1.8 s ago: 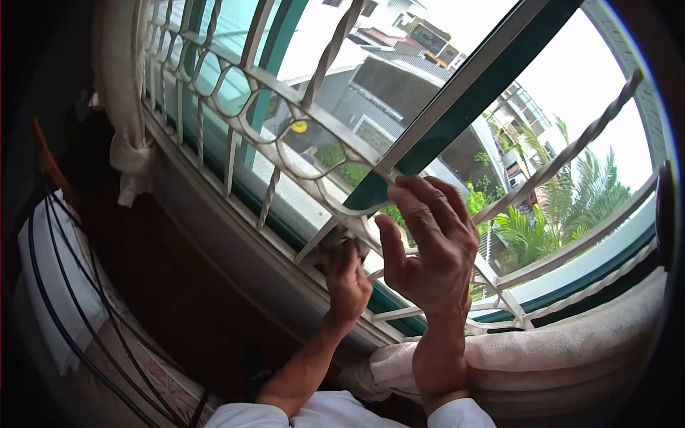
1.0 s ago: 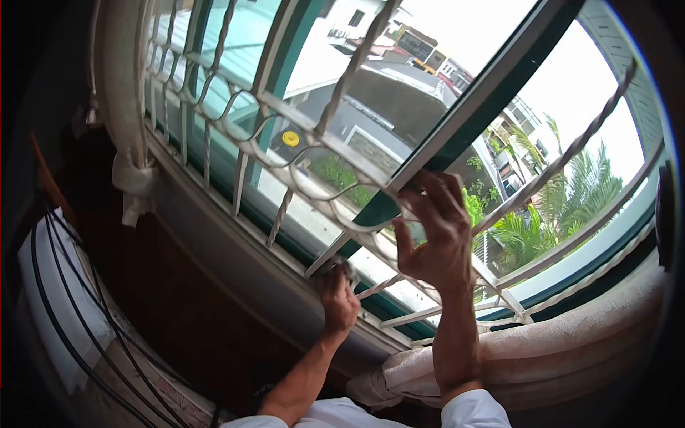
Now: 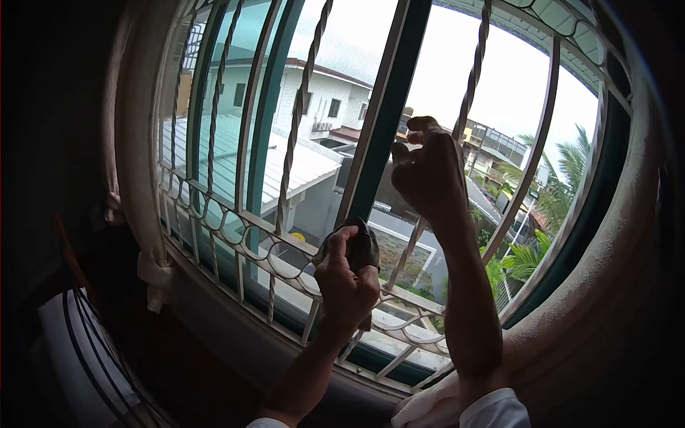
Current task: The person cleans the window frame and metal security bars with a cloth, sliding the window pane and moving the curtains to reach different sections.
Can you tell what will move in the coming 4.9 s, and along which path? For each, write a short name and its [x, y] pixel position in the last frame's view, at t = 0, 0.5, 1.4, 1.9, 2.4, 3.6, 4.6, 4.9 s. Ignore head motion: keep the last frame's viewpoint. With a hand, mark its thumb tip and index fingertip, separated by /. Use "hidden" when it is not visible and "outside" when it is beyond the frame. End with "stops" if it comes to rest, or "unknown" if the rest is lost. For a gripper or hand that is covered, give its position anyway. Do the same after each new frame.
grey cleaning cloth: [355, 246] [369, 257] [345, 216] [315, 330] [335, 297] [340, 297] [329, 324] [328, 320]
green-framed sliding window pane: [387, 118] [384, 135] [395, 137] [365, 216] [374, 199] [383, 199] [374, 235] [374, 241]
left hand: [361, 262]/[355, 228] [368, 279]/[366, 249] [384, 220]/[379, 169] [309, 334]/[303, 303] [360, 307]/[353, 279] [361, 306]/[362, 284] [346, 334]/[343, 317] [346, 328]/[345, 308]
right hand: [400, 144]/[406, 119] [381, 137]/[411, 111] [407, 164]/[384, 138] [394, 195]/[372, 152] [389, 224]/[372, 205] [382, 232]/[363, 217] [382, 227]/[361, 215] [387, 222]/[361, 214]

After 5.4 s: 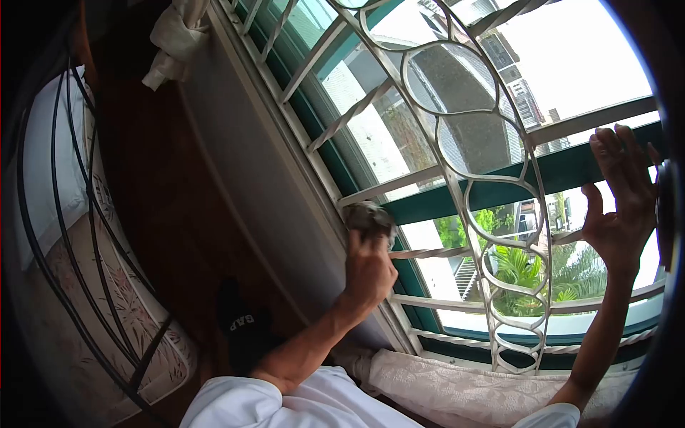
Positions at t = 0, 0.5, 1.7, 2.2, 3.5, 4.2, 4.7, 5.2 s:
grey cleaning cloth: [369, 220] [417, 207] hidden hidden [374, 262] [549, 281] hidden hidden
green-framed sliding window pane: [557, 171] [603, 147] hidden hidden hidden hidden hidden hidden
left hand: [377, 246]/[380, 220] [421, 239]/[437, 218] unknown

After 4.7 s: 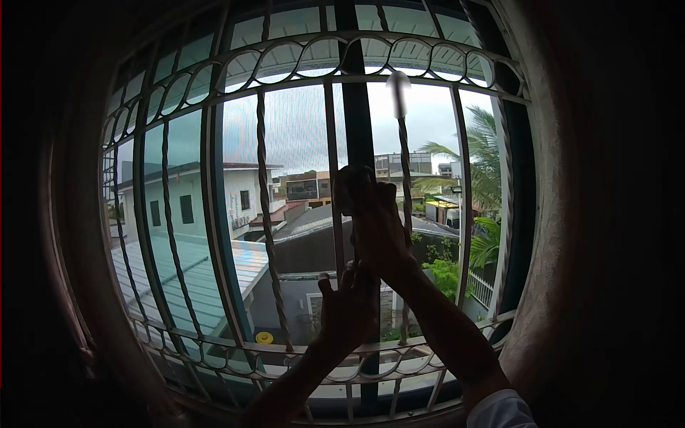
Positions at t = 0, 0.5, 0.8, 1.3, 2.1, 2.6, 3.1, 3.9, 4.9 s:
grey cleaning cloth: [355, 190] [357, 129] [405, 92] [383, 78] [377, 57] [378, 37] [378, 27] [364, 1] [373, 23]
green-framed sliding window pane: [364, 214] [364, 210] [364, 198] [365, 184] [366, 181] [369, 178] [372, 160] [389, 144] [376, 177]
left hand: [365, 297]/[369, 269] [369, 276]/[368, 248] [374, 264]/[370, 243] [378, 241]/[377, 219] [380, 243]/[378, 227] [377, 251]/[379, 223] [377, 249]/[379, 222] [377, 245]/[388, 220] [378, 253]/[379, 233]
right hand: [363, 215]/[354, 174] [360, 149]/[349, 129] [399, 107]/[397, 90] [340, 60]/[357, 52] [357, 48]/[344, 28] [356, 23]/[349, 18] [356, 18]/[355, 8] outside outside

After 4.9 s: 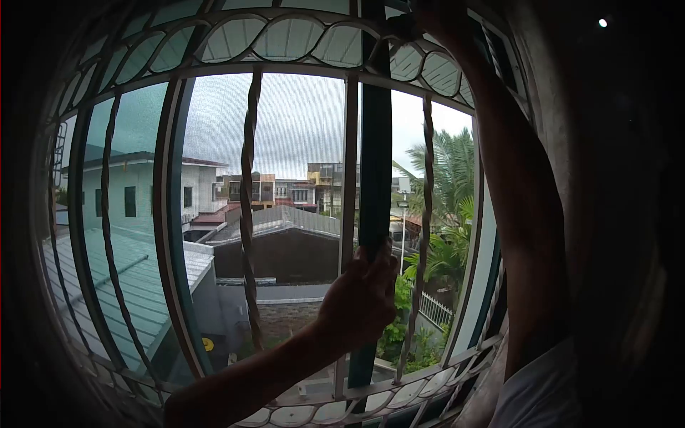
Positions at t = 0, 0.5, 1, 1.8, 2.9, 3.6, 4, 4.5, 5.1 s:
grey cleaning cloth: [407, 26] [382, 137] [409, 94] [400, 120] outside outside outside outside outside
green-framed sliding window pane: [375, 203] [370, 248] [373, 224] [375, 232] [355, 369] [355, 369] [355, 369] [339, 376] [330, 379]
left hand: [380, 297]/[381, 272] [378, 313]/[376, 290] [375, 305]/[379, 278] [379, 301]/[376, 284] outside outside outside outside outside
right hand: outside [361, 148]/[365, 123] [390, 50]/[402, 61] [387, 95]/[386, 76] outside outside outside outside outside

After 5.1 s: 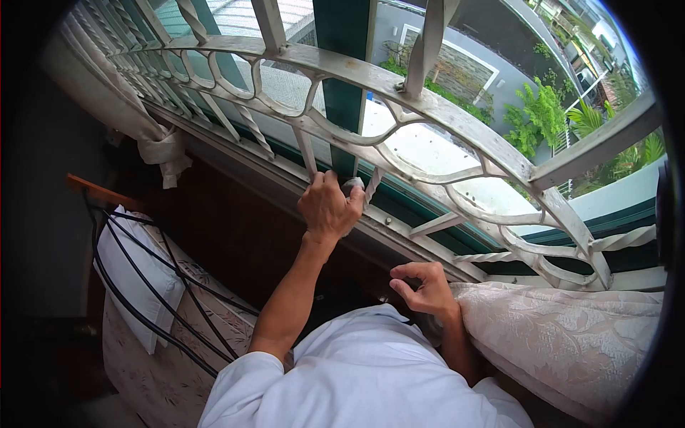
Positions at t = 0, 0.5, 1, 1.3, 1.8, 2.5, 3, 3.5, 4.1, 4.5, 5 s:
grey cleaning cloth: [351, 193] [351, 187] [343, 223] [353, 263] [394, 242] [396, 201] [387, 215] [393, 207] [379, 240] [420, 293] [453, 264]
green-framed sliding window pane: [342, 48] [348, 31] [417, 8] [496, 45] [496, 45] [496, 45] [496, 45] [556, 27] [552, 97] [585, 171] [585, 171]
left hand: [358, 180]/[336, 178] [350, 174]/[333, 163] [348, 184]/[341, 166] [344, 212]/[342, 211] [401, 220]/[389, 165] [473, 92]/[462, 16] [367, 199]/[363, 194] [414, 206]/[412, 189] [372, 235]/[364, 225] [419, 267]/[414, 258] [445, 250]/[439, 238]
right hand: [394, 279]/[394, 271] [402, 285]/[403, 274] [388, 278]/[387, 270] [397, 266]/[397, 260] [561, 251]/[603, 217] unknown

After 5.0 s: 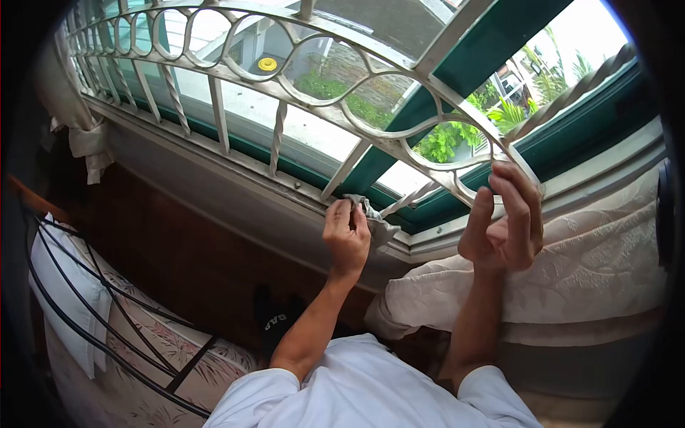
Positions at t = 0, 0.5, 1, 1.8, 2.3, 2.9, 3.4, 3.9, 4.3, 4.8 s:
grey cleaning cloth: [369, 217] [370, 227] [360, 215] [370, 213] [366, 240] [404, 265] [411, 259] [404, 271] [395, 281] [383, 255]
green-framed sliding window pane: [471, 64] [458, 80] [501, 99] [505, 93] [524, 113] [531, 113] [521, 129] [539, 149] [532, 146] [532, 146]
left hand: [358, 204]/[350, 191] [365, 202]/[354, 174] [355, 201]/[350, 194] [364, 195]/[364, 184] [374, 208]/[384, 200] [401, 255]/[393, 200] [401, 253]/[386, 204] [398, 263]/[394, 203] [398, 266]/[410, 207] [364, 250]/[360, 213]
right hand: [491, 184]/[499, 171] [433, 234]/[435, 224] [374, 215]/[382, 206] [380, 217]/[387, 204] [402, 242]/[410, 236] [418, 241]/[423, 231] [420, 248]/[424, 239] [419, 257]/[424, 249] [411, 275]/[414, 266] [372, 271]/[377, 240]

